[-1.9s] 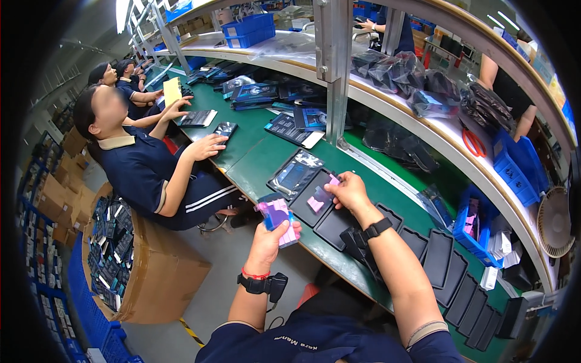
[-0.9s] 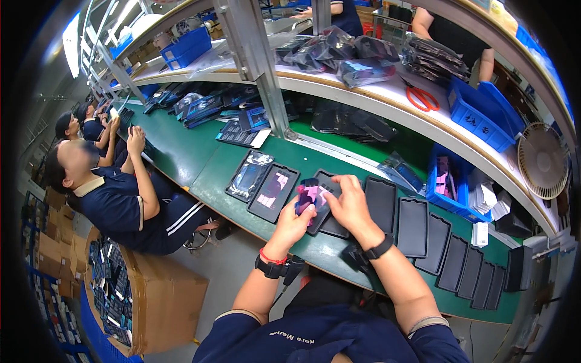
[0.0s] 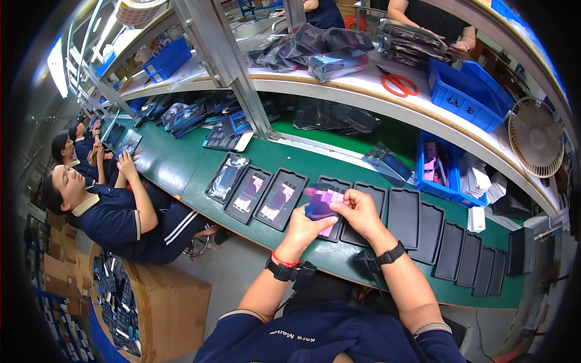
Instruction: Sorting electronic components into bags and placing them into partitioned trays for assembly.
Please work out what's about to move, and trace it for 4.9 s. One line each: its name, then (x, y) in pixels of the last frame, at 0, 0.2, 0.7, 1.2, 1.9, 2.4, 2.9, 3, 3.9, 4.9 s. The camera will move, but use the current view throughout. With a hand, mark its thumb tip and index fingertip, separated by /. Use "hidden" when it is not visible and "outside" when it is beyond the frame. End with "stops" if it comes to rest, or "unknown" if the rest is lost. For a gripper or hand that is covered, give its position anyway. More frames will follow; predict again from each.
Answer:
stack of pink adhesive films: (321, 204) (288, 201) (326, 207) (362, 213) (378, 215) (414, 226) (436, 235) (439, 238) (456, 249) (439, 164)
pink adhesive film: (331, 209) (330, 209) (322, 212) (314, 214) stops
pink adhesive film: hidden hidden (336, 219) (341, 220) (348, 221) stops
pink adhesive film: hidden hidden hidden (372, 226) (380, 227) (385, 227) stops
pink adhesive film: hidden hidden hidden hidden (383, 230) (405, 232) (426, 233) stops
pink adhesive film: hidden hidden hidden hidden hidden (420, 234) hidden hidden hidden (449, 252)
pink adhesive film: hidden hidden hidden hidden hidden hidden (442, 251) (445, 252) (468, 262) (468, 262)
pink adhesive film: hidden hidden hidden hidden hidden hidden hidden hidden (454, 262) (496, 278)
left hand: (333, 218)/(330, 207) (301, 204)/(303, 204) (336, 220)/(334, 210) (368, 227)/(370, 217) (382, 232)/(383, 222) (419, 241)/(420, 231) (439, 249)/(441, 242) (443, 252)/(445, 246) (461, 266)/(461, 256) (440, 174)/(434, 149)
right hand: (331, 207)/(342, 206) (333, 206)/(346, 207) (338, 211)/(348, 211) (377, 214)/(382, 216) (390, 220)/(394, 224) (425, 232)/(431, 234) (449, 247)/(454, 247) (449, 249)/(449, 252) (469, 261)/(472, 263) (469, 226)/(481, 224)

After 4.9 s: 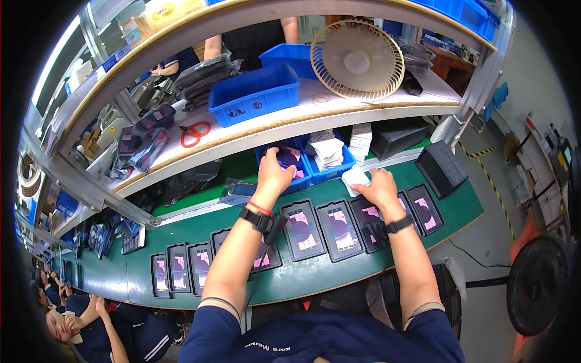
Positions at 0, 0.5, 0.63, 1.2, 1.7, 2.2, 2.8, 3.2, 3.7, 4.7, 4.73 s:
stack of white cards: (358, 180) (373, 174) (371, 175) (223, 256) (166, 299) (168, 293) (182, 282) (195, 273) (206, 267) (264, 245) (263, 242)
white card: hidden hidden hidden hidden hidden hidden hidden (199, 269) (226, 266) stops
left hand: (292, 168)/(276, 151) (284, 219)/(281, 209) (292, 230)/(291, 220) (224, 261)/(229, 250) (169, 297)/(167, 291) (168, 292)/(171, 285) (182, 282)/(182, 275) (192, 274)/(195, 266) (213, 266)/(209, 258) (268, 244)/(272, 238) (267, 242)/(271, 237)
right hand: (359, 190)/(373, 178) (374, 180)/(383, 173) (373, 180)/(374, 177) (233, 256)/(238, 254) (172, 269)/(170, 253) (185, 264)/(192, 260) (204, 268)/(207, 266) (209, 262)/(211, 262) (237, 251)/(244, 246) (294, 235)/(298, 240) (300, 230)/(304, 234)

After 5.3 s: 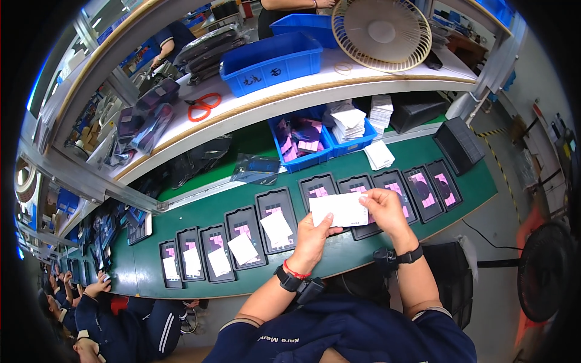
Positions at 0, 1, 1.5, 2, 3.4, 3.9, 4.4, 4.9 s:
stack of white cards: (327, 211) (343, 203) (358, 203) hidden hidden hidden hidden hidden
white card: (352, 210) (362, 201) stops
white card: hidden hidden hidden (449, 193) hidden (424, 197) stops
component in antistatic bag: hidden hidden hidden hidden (156, 237) (166, 262) (161, 259) (160, 263)
component in antistatic bag: hidden hidden hidden hidden hidden (220, 151) (160, 223) (173, 259)
left hand: (329, 214)/(333, 208) (349, 206)/(347, 203) (363, 208)/(364, 206) (347, 237)/(350, 227) (161, 258)/(160, 242) (185, 282)/(173, 268) (191, 279)/(175, 265) (184, 272)/(172, 258)
right hand: (359, 199)/(357, 201) (380, 195)/(386, 188) (424, 185)/(434, 176) (451, 187)/(454, 179) (333, 202)/(329, 189) (244, 142)/(225, 135) (200, 225)/(192, 221) (198, 280)/(202, 265)

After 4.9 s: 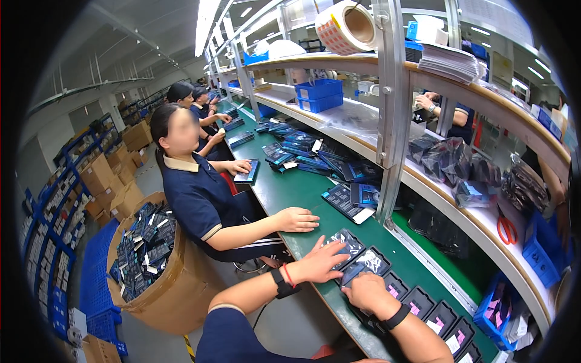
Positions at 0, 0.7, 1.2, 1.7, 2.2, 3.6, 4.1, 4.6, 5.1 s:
black plastic tray: (341, 250) (295, 205) hidden hidden hidden hidden hidden hidden hidden
black plastic tray: (392, 292) (392, 292) (392, 292) (390, 294) (384, 289) (377, 288) (369, 275) (369, 273) (367, 271)
black plastic tray: (416, 309) (416, 309) (416, 309) (416, 309) (416, 309) (409, 309) (397, 291) stops
component in antistatic bag: (341, 247) (295, 203) (295, 203) hidden hidden hidden hidden hidden hidden
component in antistatic bag: hidden (424, 219) (427, 227) (391, 293) (384, 288) (377, 285) (369, 272) stops
component in antistatic bag: hidden hidden hidden (423, 226) (430, 221) (410, 307) (400, 288) (393, 284) (393, 284)
left hand: (342, 274)/(350, 256) (416, 239)/(427, 221) (418, 235)/(427, 227) (368, 319)/(389, 306) (367, 331)/(383, 302) (382, 326)/(389, 301) (373, 312)/(382, 288) (358, 297)/(359, 272) (359, 317)/(355, 295)
right hand: (343, 292)/(357, 288) (432, 264)/(441, 259) (443, 266)/(449, 263) (425, 241)/(423, 221) (432, 237)/(428, 227) (381, 335)/(401, 317) (376, 313)/(385, 294) (406, 353)/(417, 335) outside

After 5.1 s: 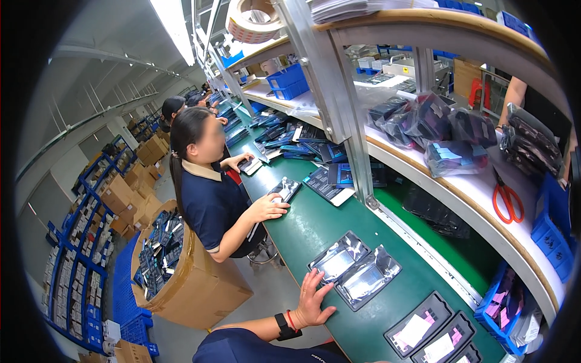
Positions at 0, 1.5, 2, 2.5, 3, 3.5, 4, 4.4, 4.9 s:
black plastic tray: (418, 324) (418, 324) (418, 324) (412, 321) (372, 296) (364, 295) stops
black plastic tray: (445, 340) (445, 340) (445, 340) (440, 340) (405, 316) (398, 313) stops
black plastic tray: (465, 357) (465, 357) (465, 357) (465, 357) (424, 342) (419, 341) stops
black plastic tray: outside outside outside outside (440, 362) outside stops
component in antistatic bag: hidden hidden hidden hidden hidden (419, 203) (417, 202) (381, 267) (372, 291)
left hand: (336, 307)/(330, 284) (334, 305)/(329, 286) (334, 305)/(331, 285) outside/(419, 353) (361, 356)/(387, 331) (402, 239)/(417, 217) (409, 206)/(420, 195) (353, 290)/(380, 282) (348, 330)/(370, 305)

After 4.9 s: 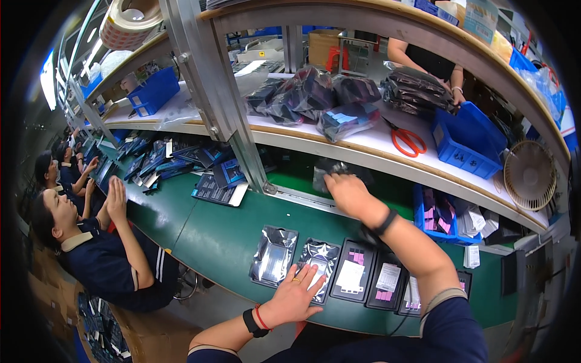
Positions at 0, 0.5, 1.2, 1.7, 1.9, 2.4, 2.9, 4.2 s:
component in antistatic bag: (330, 175) (355, 265) (353, 270) stops
component in antistatic bag: hidden hidden (320, 177) (322, 177) (322, 177) (336, 204) (392, 273) (356, 275)
component in antistatic bag: hidden hidden hidden (331, 177) (330, 180) (353, 201) (421, 287) (391, 286)
left hand: (320, 309)/(323, 278) (327, 209)/(328, 191) (311, 177)/(315, 169) (317, 178)/(320, 171) (322, 183)/(324, 176) (331, 216)/(338, 204) (393, 306)/(396, 282) (317, 183)/(324, 176)
right hand: (339, 197)/(331, 186) (338, 307)/(351, 279) (338, 181)/(334, 167) (328, 185)/(333, 168) (331, 179)/(334, 168) (361, 213)/(354, 202) (421, 304)/(416, 296) (347, 186)/(340, 170)

